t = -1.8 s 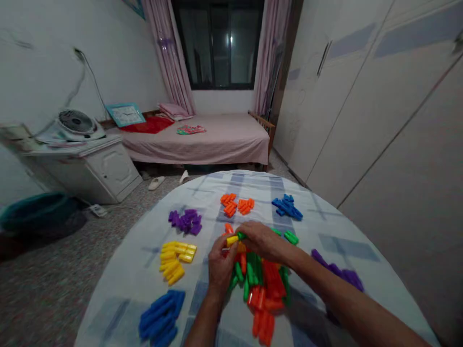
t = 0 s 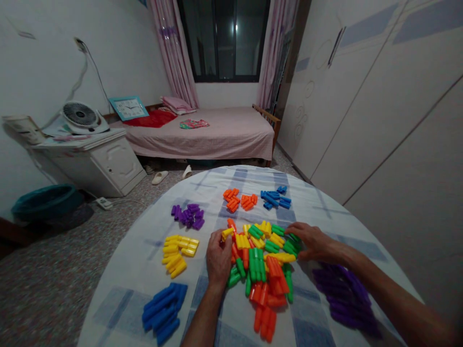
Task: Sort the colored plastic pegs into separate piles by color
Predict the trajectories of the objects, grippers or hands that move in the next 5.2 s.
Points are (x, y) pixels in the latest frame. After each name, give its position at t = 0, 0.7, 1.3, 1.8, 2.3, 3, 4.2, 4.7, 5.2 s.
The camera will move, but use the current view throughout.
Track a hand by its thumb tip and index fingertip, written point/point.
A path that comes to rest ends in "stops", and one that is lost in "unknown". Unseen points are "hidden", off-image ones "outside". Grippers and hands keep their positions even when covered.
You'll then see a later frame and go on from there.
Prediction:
wide green peg block: (292, 247) (319, 222) stops
small green peg block: (279, 229) (277, 227) (286, 223) (286, 223) (286, 223) (286, 223) (293, 221) (301, 220) hidden
small green peg block: (255, 231) (255, 231) (255, 231) (255, 231) (254, 229) (309, 220) (304, 210) stops
small green peg block: (272, 248) (272, 248) (272, 248) (269, 245) (269, 245) (269, 245) (269, 245) (269, 244) (287, 230)
right hand: (301, 255)/(283, 237) (288, 236)/(274, 226) (298, 223)/(292, 220) (273, 249)/(270, 245) (264, 236)/(248, 222) (310, 222)/(306, 218) (298, 224)/(289, 223) (269, 253)/(264, 240) (292, 235)/(286, 226)

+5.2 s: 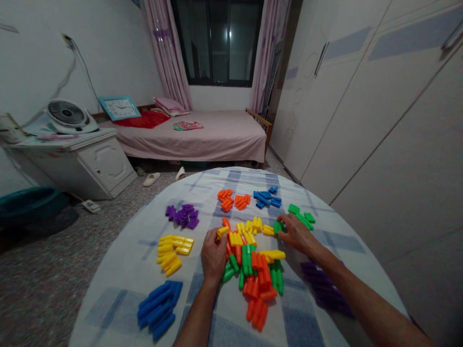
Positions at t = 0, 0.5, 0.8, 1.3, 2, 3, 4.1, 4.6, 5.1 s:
small yellow peg block: (223, 230) (222, 229) (222, 230) (228, 235) hidden (147, 248) stops
small green peg block: (278, 227) (288, 223) (288, 223) (288, 223) (288, 223) hidden hidden hidden hidden
bunch of blue pegs: (159, 307) (159, 307) (159, 307) (159, 307) (159, 307) (163, 303) (195, 303) (194, 306) (197, 298)
left hand: (224, 234)/(226, 231) (222, 235)/(223, 230) (221, 237)/(223, 228) (228, 242)/(231, 228) (235, 244)/(239, 233) (161, 292)/(160, 273) (205, 315)/(208, 297) (201, 318)/(205, 300) (203, 312)/(205, 297)
right hand: (282, 231)/(277, 223) (284, 250)/(280, 240) (278, 254)/(274, 244) (279, 252)/(273, 242) (280, 253)/(272, 242) stops

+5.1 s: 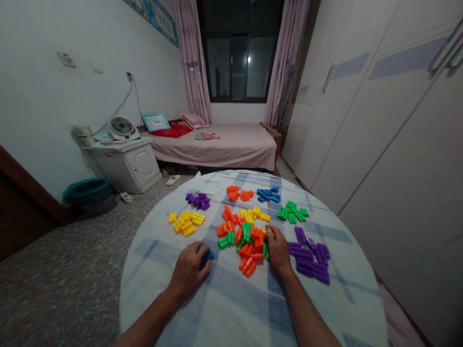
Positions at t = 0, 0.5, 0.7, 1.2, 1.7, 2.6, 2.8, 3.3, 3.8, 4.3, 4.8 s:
bunch of blue pegs: (205, 256) (217, 245) (240, 239) (256, 241) (257, 225) (263, 202) stops
orange peg block: hidden hidden hidden hidden hidden (274, 211) (274, 211) (272, 213) (272, 212) (248, 192) (241, 196)
left hand: (208, 260)/(210, 251) (221, 249)/(225, 238) (244, 242)/(247, 229) (258, 247)/(262, 227) (233, 232)/(232, 215) (219, 218)/(222, 213) (220, 219)/(223, 214) (220, 219)/(225, 216) stops
right hand: (270, 230)/(265, 227) (267, 234)/(265, 223) (254, 238)/(253, 226) (257, 231)/(254, 226) (260, 211)/(255, 213) (282, 188)/(280, 189) (275, 204)/(277, 201) (277, 210)/(277, 207) (275, 211)/(278, 205) (251, 189)/(252, 190) (242, 188)/(246, 188)

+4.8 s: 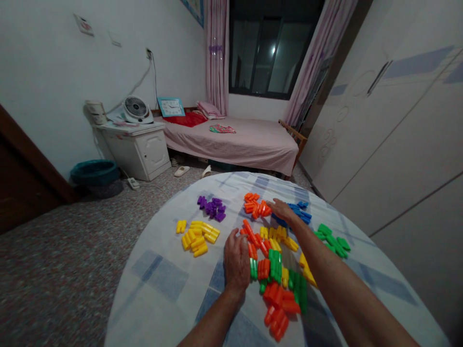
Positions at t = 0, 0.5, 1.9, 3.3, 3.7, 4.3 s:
long orange peg cluster: (250, 233) (250, 233) (250, 233) (246, 223) (251, 210) (245, 214)
left hand: (242, 240)/(248, 238) (242, 240)/(248, 237) (247, 246)/(251, 238) (241, 230)/(240, 222) (248, 212)/(243, 201) (247, 283)/(249, 246)
right hand: (266, 200)/(269, 199) (266, 203)/(268, 202) (311, 263)/(303, 251) (300, 262)/(295, 249) stops

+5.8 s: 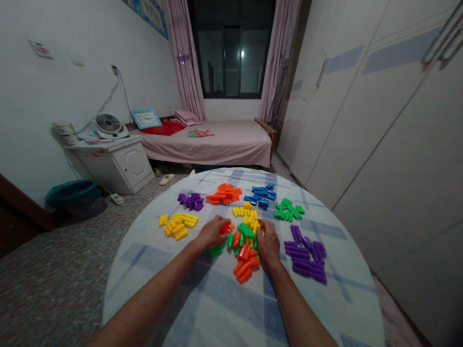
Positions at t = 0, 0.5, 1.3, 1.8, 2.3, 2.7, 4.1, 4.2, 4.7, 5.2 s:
handful of orange pegs: (226, 228) (224, 227) (223, 189) (224, 191) (224, 191) (224, 191) hidden hidden hidden hidden
handful of green pegs: (245, 231) (245, 231) (245, 231) (246, 231) (242, 227) (240, 239) (211, 194) stops
left hand: (226, 235)/(231, 222) (227, 230)/(227, 222) (226, 185)/(222, 186) (245, 236)/(246, 224) (238, 232)/(242, 225) (235, 245)/(240, 237) (221, 215)/(219, 210) (221, 224)/(221, 218) (216, 223)/(218, 224) (225, 232)/(228, 231)

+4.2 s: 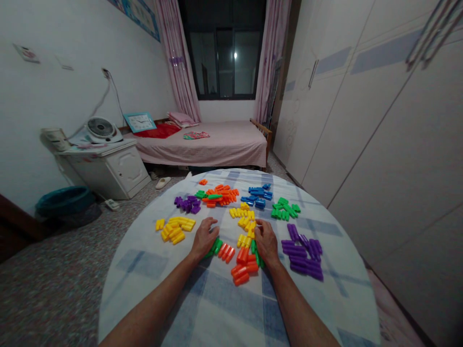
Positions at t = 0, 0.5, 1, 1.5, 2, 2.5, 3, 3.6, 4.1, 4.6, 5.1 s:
bunch of yellow pegs: (243, 213) (243, 213) (243, 213) (246, 213) (238, 216) (205, 228) (197, 230) (180, 235) stops
bunch of yellow pegs: (245, 241) (245, 241) (245, 241) (245, 241) (245, 241) (245, 241) (245, 241) (240, 237) (193, 242) (162, 246) (162, 246)
pair of green peg blocks: (216, 247) (216, 247) (216, 247) (216, 247) (216, 247) (216, 247) (216, 247) (216, 247) (216, 247) (216, 247) (219, 235)
left hand: (218, 226)/(218, 220) (213, 225)/(215, 226) (223, 234)/(226, 232) (253, 214)/(250, 204) (242, 220)/(239, 211) (211, 234)/(209, 225) (210, 242)/(213, 227) (241, 242)/(248, 234) (204, 229)/(206, 227) (204, 255)/(215, 237) (221, 243)/(226, 232)

